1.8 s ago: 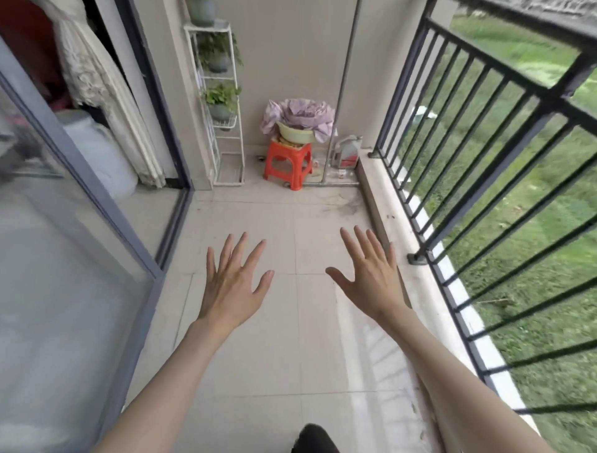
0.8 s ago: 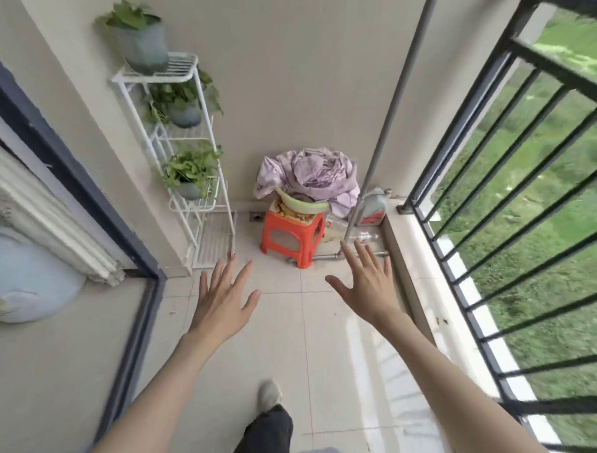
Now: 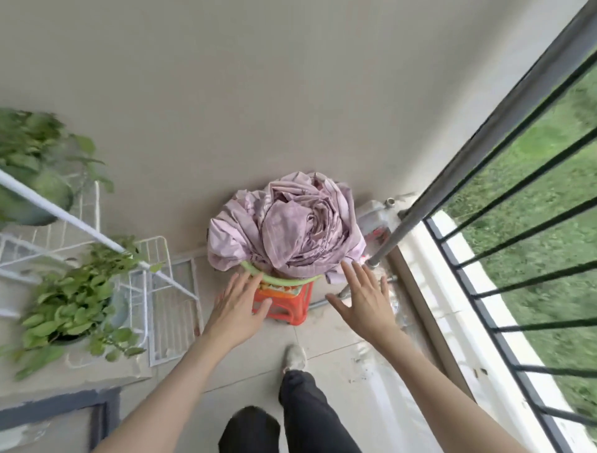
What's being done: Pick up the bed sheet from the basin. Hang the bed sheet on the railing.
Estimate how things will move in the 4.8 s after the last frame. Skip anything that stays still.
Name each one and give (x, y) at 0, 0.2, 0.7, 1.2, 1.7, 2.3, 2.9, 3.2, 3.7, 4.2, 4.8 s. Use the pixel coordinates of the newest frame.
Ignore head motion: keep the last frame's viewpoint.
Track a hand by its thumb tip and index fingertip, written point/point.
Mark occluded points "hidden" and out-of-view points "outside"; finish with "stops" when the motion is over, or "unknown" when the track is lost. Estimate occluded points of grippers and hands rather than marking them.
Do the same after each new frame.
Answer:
pink floral bed sheet: (291, 227) (291, 227) (292, 220) (295, 217) (291, 215) (291, 216) (276, 159) (262, 131) (255, 95) outside hidden
left hand: (269, 296)/(260, 268) (279, 263)/(273, 241) (287, 238)/(287, 230) (276, 189)/(281, 184) (281, 198)/(280, 204) (308, 209)/(302, 210) (308, 74)/(312, 78) (269, 27)/(276, 1) outside unknown
right hand: (324, 292)/(343, 259) (327, 268)/(343, 246) (310, 227)/(335, 249) (319, 241)/(318, 241) (323, 227)/(317, 238) (324, 214)/(308, 218) (331, 81)/(302, 83) (333, 5)/(285, 34) outside unknown

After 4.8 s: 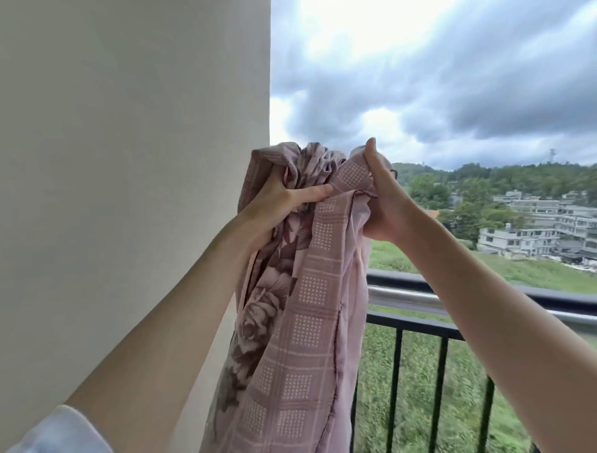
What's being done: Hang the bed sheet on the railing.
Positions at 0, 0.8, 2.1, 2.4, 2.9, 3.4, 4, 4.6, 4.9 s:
pink floral bed sheet: (303, 304) (398, 341) (403, 397) (396, 387) (409, 408) (461, 425) (512, 439) (524, 443) (551, 449)
left hand: (334, 190)/(324, 171) (405, 217)/(383, 200) (291, 268)/(287, 254) (283, 267)/(283, 264) (372, 290)/(365, 285) (372, 285)/(362, 285) (371, 286)/(359, 288) (415, 291)/(402, 295) (570, 317)/(531, 308)
right hand: (365, 142)/(326, 181) (466, 192)/(462, 230) (356, 307)/(378, 290) (361, 302)/(379, 298) (422, 320)/(446, 287) (556, 333)/(587, 313) (437, 314)/(460, 311) (551, 343)/(590, 332) (581, 329)/(587, 304)

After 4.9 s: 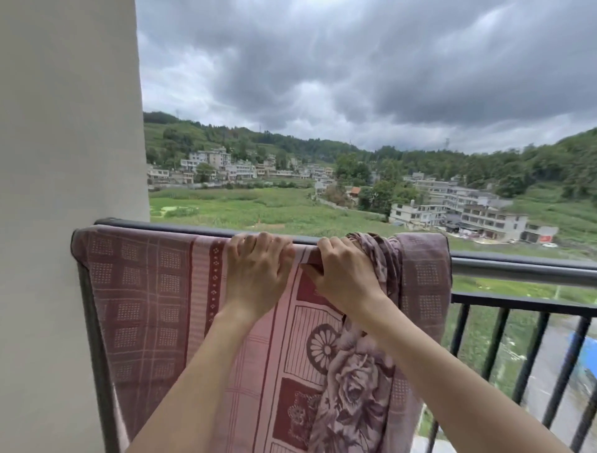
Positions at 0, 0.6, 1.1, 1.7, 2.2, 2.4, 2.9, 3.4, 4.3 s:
pink floral bed sheet: (266, 341) (266, 341) (256, 347) (280, 336) (318, 348) (327, 352) (372, 352) (496, 377) (487, 380)
left hand: (289, 246)/(285, 245) (274, 243)/(273, 250) (322, 250)/(319, 242) (331, 252)/(321, 246) (329, 253)/(318, 247) (329, 251)/(323, 245) (481, 261)/(462, 250) (466, 263)/(441, 265) (517, 278)/(508, 252)
right hand: (304, 256)/(317, 239) (371, 265)/(392, 240) (345, 277)/(396, 271) (415, 223)/(420, 225) (541, 253)/(548, 250) (533, 271)/(537, 284) (526, 269)/(527, 281) outside (551, 294)/(556, 296)

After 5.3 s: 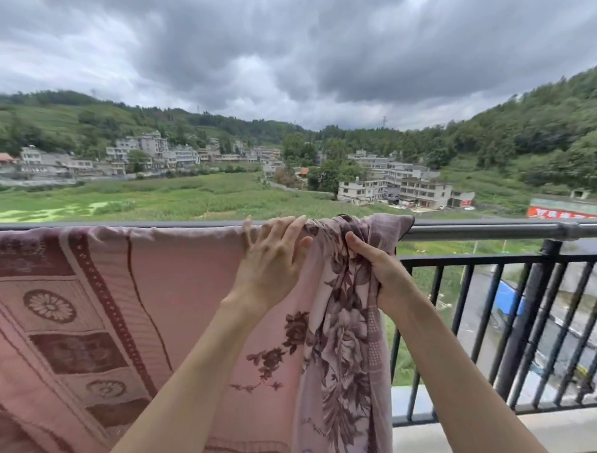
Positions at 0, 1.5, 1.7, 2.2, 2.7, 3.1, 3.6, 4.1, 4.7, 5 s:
pink floral bed sheet: (205, 332) (361, 323) (376, 319) (404, 319) (416, 320) (487, 316) (507, 312) (546, 313) (534, 310) (528, 309)
left hand: (308, 237)/(303, 214) (418, 234)/(400, 230) (417, 234)/(400, 230) (414, 239)/(404, 225) (462, 229)/(441, 226) (508, 228)/(486, 218) (538, 230)/(508, 220) (542, 227)/(506, 221) (547, 226)/(511, 219) (545, 227)/(512, 222)
right hand: (341, 237)/(332, 242) (515, 226)/(506, 233) (524, 208)/(519, 217) (541, 238)/(587, 215) (477, 241)/(476, 229) (541, 238)/(539, 216) (554, 245)/(553, 253) outside (572, 228)/(551, 219) outside

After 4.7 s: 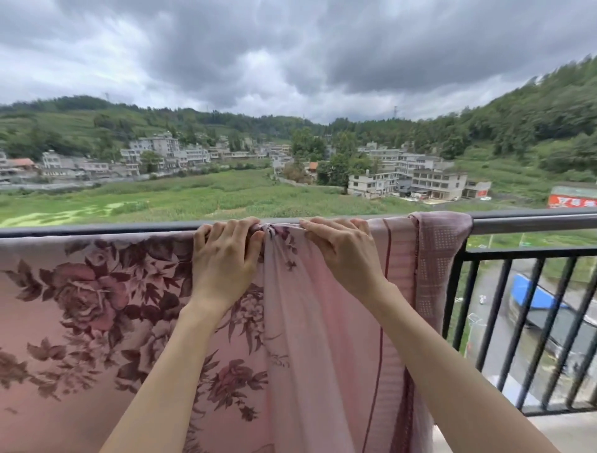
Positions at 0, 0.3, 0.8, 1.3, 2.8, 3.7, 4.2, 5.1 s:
pink floral bed sheet: (229, 336) (235, 333) (236, 335) (243, 330) (374, 319) (475, 303) (520, 300) (560, 294)
left hand: (261, 232)/(255, 223) (261, 233)/(256, 226) (261, 234)/(257, 229) (268, 235)/(269, 221) (371, 219)/(359, 224) (533, 213)/(507, 215) (531, 212)/(508, 223) (539, 208)/(515, 218)
right hand: (303, 232)/(299, 222) (406, 202)/(397, 203) (323, 218)/(319, 217) (339, 247)/(345, 225) (417, 234)/(424, 229) (539, 222)/(525, 214) (596, 230)/(591, 209) outside

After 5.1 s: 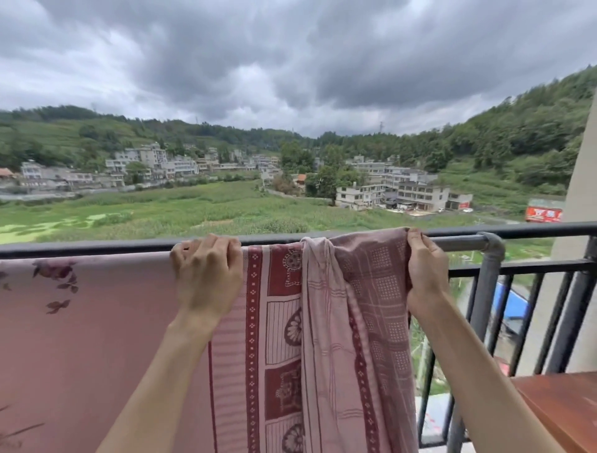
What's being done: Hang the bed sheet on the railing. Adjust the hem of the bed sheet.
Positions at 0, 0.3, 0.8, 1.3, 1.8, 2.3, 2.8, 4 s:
pink floral bed sheet: (210, 350) (225, 347) (350, 353) (380, 338) (391, 351) (395, 367) (311, 394) (311, 394)
left hand: (233, 241)/(236, 251) (310, 243)/(304, 236) (367, 237)/(351, 233) (404, 239)/(381, 243) (415, 259)/(396, 235) (431, 269)/(429, 235) (343, 316)/(338, 275) unknown
right hand: (407, 225)/(397, 241) (399, 220)/(396, 238) (491, 210)/(499, 225) (501, 230)/(502, 239) (519, 259)/(496, 268) (525, 280)/(516, 284) (392, 289)/(389, 243) unknown

